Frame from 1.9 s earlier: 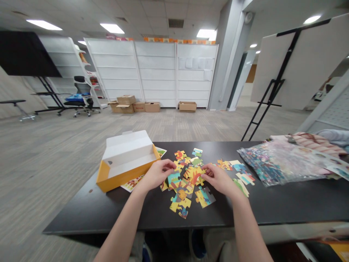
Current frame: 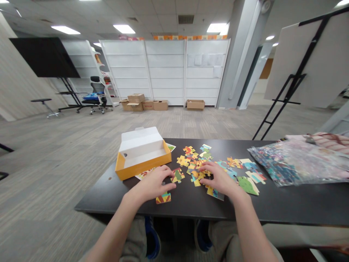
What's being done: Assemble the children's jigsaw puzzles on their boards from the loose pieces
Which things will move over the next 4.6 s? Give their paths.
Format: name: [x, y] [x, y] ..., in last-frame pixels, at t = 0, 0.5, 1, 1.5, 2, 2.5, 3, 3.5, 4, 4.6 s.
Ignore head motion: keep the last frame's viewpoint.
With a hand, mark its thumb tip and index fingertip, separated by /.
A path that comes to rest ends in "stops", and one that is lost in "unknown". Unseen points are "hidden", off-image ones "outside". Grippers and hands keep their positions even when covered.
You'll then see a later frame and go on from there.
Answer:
green and red patterned puzzle piece: [178, 175] [179, 168] [179, 172] [180, 176] [178, 178] [181, 170] [183, 165] [177, 163] [177, 163] hidden
yellow puzzle piece with orange streaks: hidden [202, 166] [203, 167] [203, 166] [202, 167] [205, 167] [205, 167] [205, 167] [208, 168] hidden
left hand: [175, 185]/[174, 179] [177, 175]/[177, 172] [175, 179]/[173, 177] [180, 183]/[179, 171] [173, 176]/[181, 169] [180, 175]/[181, 172] [181, 169]/[183, 166] [201, 174]/[201, 166] [203, 172]/[205, 165] [187, 158]/[191, 155]
right hand: [201, 181]/[198, 173] [210, 179]/[205, 170] [207, 172]/[207, 169] [207, 169]/[206, 168] [208, 167]/[206, 167] [222, 163]/[220, 164] [239, 165]/[236, 165] [246, 172]/[241, 171] [240, 175]/[240, 173] [219, 169]/[218, 168]

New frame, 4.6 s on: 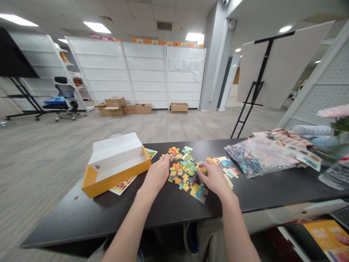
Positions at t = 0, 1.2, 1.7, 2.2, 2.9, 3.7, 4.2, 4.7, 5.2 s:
teal corner puzzle piece with red leaves: [138, 209] [138, 209] [141, 205] [145, 206] [143, 207] [148, 205] stops
green and yellow edge puzzle piece: [189, 168] [177, 175] [173, 191] [171, 196] [174, 196] stops
left hand: [167, 163]/[171, 160] [174, 179]/[173, 172] [140, 209]/[142, 194] [148, 214]/[151, 195] [162, 198]/[162, 185] [178, 180]/[180, 171] [172, 172]/[172, 164] [161, 176]/[160, 168] [155, 180]/[156, 173]
right hand: [199, 170]/[198, 169] [181, 181]/[178, 171] [179, 187]/[174, 184] [175, 191]/[171, 190] [193, 171]/[193, 170] [191, 174]/[192, 175] [194, 171]/[193, 169] [202, 168]/[200, 167] [204, 170]/[200, 167]

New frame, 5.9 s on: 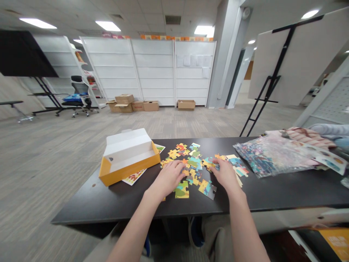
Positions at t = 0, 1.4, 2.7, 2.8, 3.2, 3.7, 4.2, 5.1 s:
teal corner puzzle piece with red leaves: [164, 199] [164, 199] [148, 192] [148, 193] [150, 193] hidden hidden hidden
green and yellow edge puzzle piece: [182, 190] [182, 190] [179, 191] [178, 191] [175, 190] [179, 193] stops
teal and green edge puzzle piece: [195, 163] [193, 162] [165, 191] [165, 191] [166, 191] [167, 192] [178, 192] [178, 192]
left hand: [184, 174]/[187, 168] [163, 176]/[166, 173] [158, 200]/[157, 194] [159, 199]/[157, 194] [160, 199]/[159, 193] [172, 204]/[173, 188] [185, 204]/[185, 192] [188, 202]/[187, 190]
right hand: [212, 167]/[212, 163] [196, 164]/[193, 161] [186, 199]/[181, 188] [186, 199]/[181, 188] [184, 199]/[179, 190] [194, 182]/[191, 178] [209, 181]/[209, 178] [203, 173]/[201, 174]

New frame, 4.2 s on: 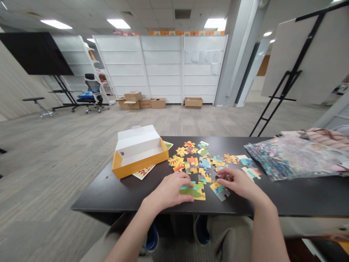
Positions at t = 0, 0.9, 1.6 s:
left hand: [194, 201]/[194, 190] [196, 199]/[196, 188] [192, 173]/[192, 166]
right hand: [218, 180]/[218, 177] [212, 172]/[210, 173] [207, 173]/[206, 171]

